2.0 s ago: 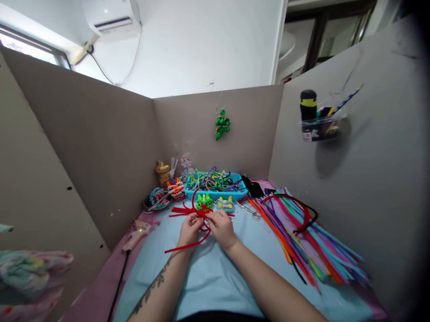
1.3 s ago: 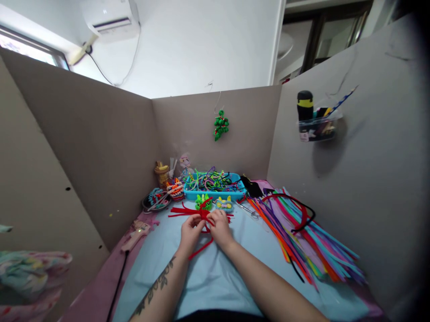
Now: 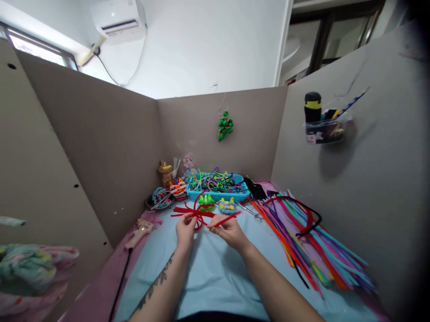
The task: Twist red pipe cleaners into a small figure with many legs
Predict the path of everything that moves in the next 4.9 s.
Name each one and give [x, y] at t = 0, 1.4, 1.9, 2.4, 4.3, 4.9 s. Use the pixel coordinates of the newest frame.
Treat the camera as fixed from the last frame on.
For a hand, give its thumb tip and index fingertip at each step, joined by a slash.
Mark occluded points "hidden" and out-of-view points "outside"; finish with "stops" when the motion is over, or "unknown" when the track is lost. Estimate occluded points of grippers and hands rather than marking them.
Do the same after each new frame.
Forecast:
red pipe cleaner figure: [198, 216] [208, 217] [208, 217] [209, 218] [209, 219] [212, 220]
left hand: [197, 217]/[194, 214] [207, 221]/[204, 216] [209, 222]/[206, 217] [209, 224]/[207, 218] [207, 220]/[205, 214] [210, 225]/[210, 224]
right hand: [210, 229]/[207, 230] [210, 217]/[211, 219] stops

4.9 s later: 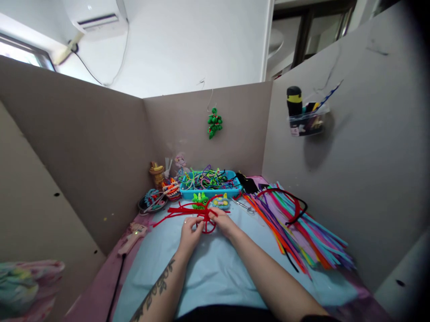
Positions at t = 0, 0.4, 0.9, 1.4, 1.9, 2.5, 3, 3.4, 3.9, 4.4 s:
red pipe cleaner figure: [206, 218] [206, 219] [205, 219] [205, 218] [205, 219] [204, 220] [205, 214] [203, 215] [206, 221] [209, 228]
left hand: [203, 223]/[204, 222] [203, 224]/[205, 228] [203, 223]/[205, 225] [205, 221]/[203, 225] [205, 221]/[203, 226] [205, 224]/[204, 228] [205, 222]/[201, 214] [203, 220]/[200, 214] [206, 223]/[205, 219] [207, 230]/[208, 228]

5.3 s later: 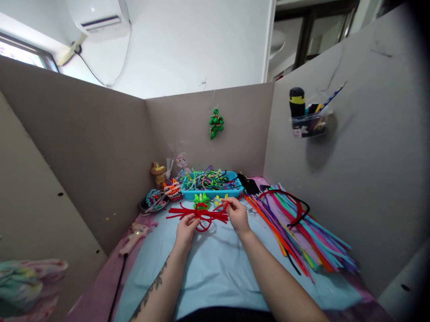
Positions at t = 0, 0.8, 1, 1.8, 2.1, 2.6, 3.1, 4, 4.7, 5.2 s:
red pipe cleaner figure: [201, 218] [203, 217] [203, 215] [187, 213] [190, 213] [201, 217] stops
left hand: [201, 219]/[197, 215] [202, 220]/[199, 215] [199, 218]/[196, 213] [187, 214]/[183, 213] [189, 214]/[186, 214] [203, 220]/[199, 217] [198, 217]/[195, 216] [199, 218]/[195, 215] stops
right hand: [225, 202]/[222, 202] [207, 216]/[211, 220] [207, 217]/[207, 218] [199, 268]/[209, 266] [204, 223]/[204, 235] [207, 215]/[204, 213] [210, 218]/[203, 209] [205, 217]/[202, 214] stops

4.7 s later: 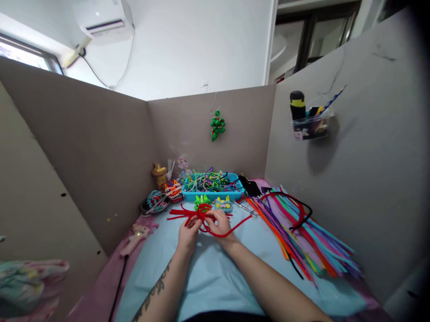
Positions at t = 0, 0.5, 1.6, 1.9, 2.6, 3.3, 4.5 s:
right hand: [207, 218]/[205, 216] [207, 218]/[206, 216] [209, 218]/[207, 220] [204, 222]/[204, 218] [201, 221]/[201, 225] [207, 219]/[205, 218] [208, 220]/[206, 221]

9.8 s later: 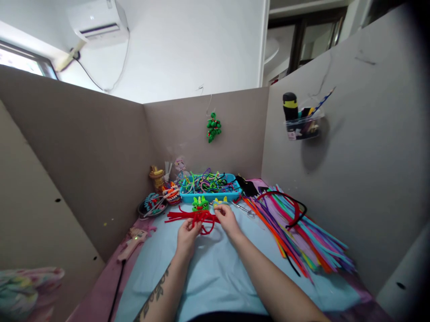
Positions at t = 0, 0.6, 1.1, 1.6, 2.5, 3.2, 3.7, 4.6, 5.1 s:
red pipe cleaner figure: [202, 221] [203, 222] [201, 221] [202, 222] [200, 220] [191, 218] [189, 218] [199, 218] [200, 220]
left hand: [201, 223]/[198, 221] [201, 225]/[197, 222] [199, 222]/[198, 220] [202, 224]/[199, 222] [202, 223]/[198, 219] [194, 219]/[189, 218] [191, 218]/[187, 218] [200, 223]/[197, 218] [202, 224]/[199, 219]
right hand: [214, 211]/[213, 210] [221, 210]/[216, 207] [224, 207]/[221, 203] [222, 207]/[220, 206] [206, 219]/[210, 223] [194, 238]/[190, 242] [200, 238]/[192, 235] [203, 220]/[200, 221] [205, 221]/[203, 226]

